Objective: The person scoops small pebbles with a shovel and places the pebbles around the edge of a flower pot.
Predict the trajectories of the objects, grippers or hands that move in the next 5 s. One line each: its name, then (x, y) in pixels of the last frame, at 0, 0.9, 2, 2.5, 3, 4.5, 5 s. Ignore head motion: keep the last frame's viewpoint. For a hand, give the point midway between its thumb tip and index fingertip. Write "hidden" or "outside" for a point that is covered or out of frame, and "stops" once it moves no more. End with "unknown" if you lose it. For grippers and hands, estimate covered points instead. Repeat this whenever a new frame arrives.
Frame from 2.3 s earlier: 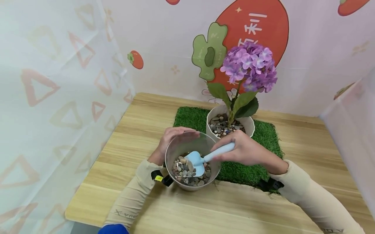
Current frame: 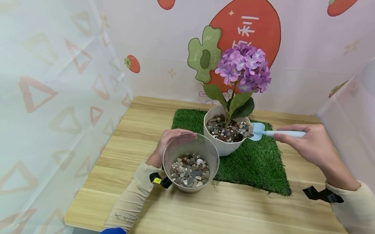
small light blue shovel: (265, 133) (262, 122) (260, 123) (228, 146) (203, 154) (198, 167) (195, 168)
right hand: (275, 134) (266, 122) (268, 126) (234, 149) (209, 155) (198, 168) (194, 167)

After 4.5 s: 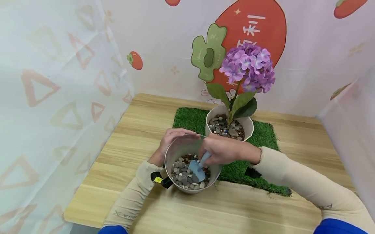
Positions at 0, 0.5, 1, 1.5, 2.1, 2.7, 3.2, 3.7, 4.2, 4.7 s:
small light blue shovel: (200, 166) (196, 166) (196, 166) (200, 165) (208, 160) (222, 157) (234, 148) (246, 134) (245, 132) (245, 131)
right hand: (200, 167) (195, 165) (195, 167) (203, 164) (216, 158) (234, 157) (247, 149) (258, 134) (255, 132) (254, 131)

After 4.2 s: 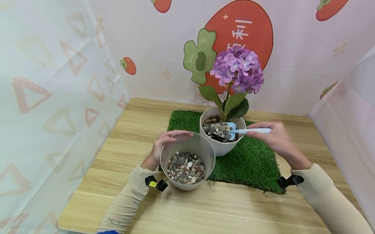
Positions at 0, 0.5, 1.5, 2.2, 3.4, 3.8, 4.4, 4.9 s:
small light blue shovel: (237, 131) (238, 130) (242, 125) (221, 134) (190, 152) (190, 159) (188, 163) (191, 162)
right hand: (247, 131) (246, 131) (250, 129) (229, 138) (193, 155) (188, 161) (188, 161) (195, 159)

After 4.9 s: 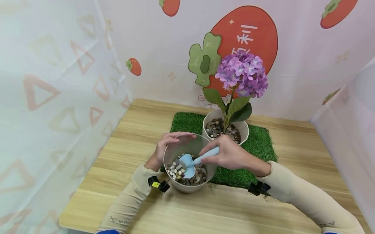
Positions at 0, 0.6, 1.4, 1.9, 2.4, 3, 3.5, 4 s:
small light blue shovel: (195, 162) (205, 156) (227, 148) (249, 138) (266, 139) (272, 138) (272, 135) (271, 133)
right hand: (198, 160) (213, 153) (239, 147) (262, 138) (277, 140) (282, 136) (280, 133) (278, 131)

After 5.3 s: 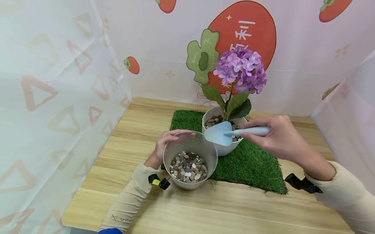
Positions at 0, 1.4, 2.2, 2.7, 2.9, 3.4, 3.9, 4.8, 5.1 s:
small light blue shovel: (233, 133) (200, 157) (194, 166) (189, 165) (191, 166) (192, 166) (196, 159) (208, 155) (215, 155)
right hand: (241, 134) (198, 158) (192, 164) (187, 163) (189, 164) (193, 164) (201, 158) (218, 154) (224, 153)

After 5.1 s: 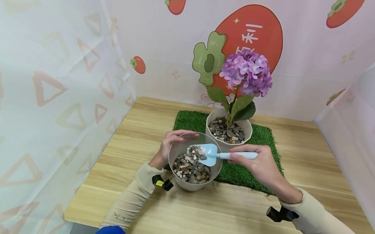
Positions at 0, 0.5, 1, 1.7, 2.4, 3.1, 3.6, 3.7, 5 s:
small light blue shovel: (219, 155) (235, 144) (247, 137) (248, 135) (247, 135) (246, 130) (249, 121) (248, 121) (316, 121)
right hand: (228, 154) (247, 145) (260, 138) (257, 135) (253, 132) (250, 128) (252, 125) (251, 125) (326, 128)

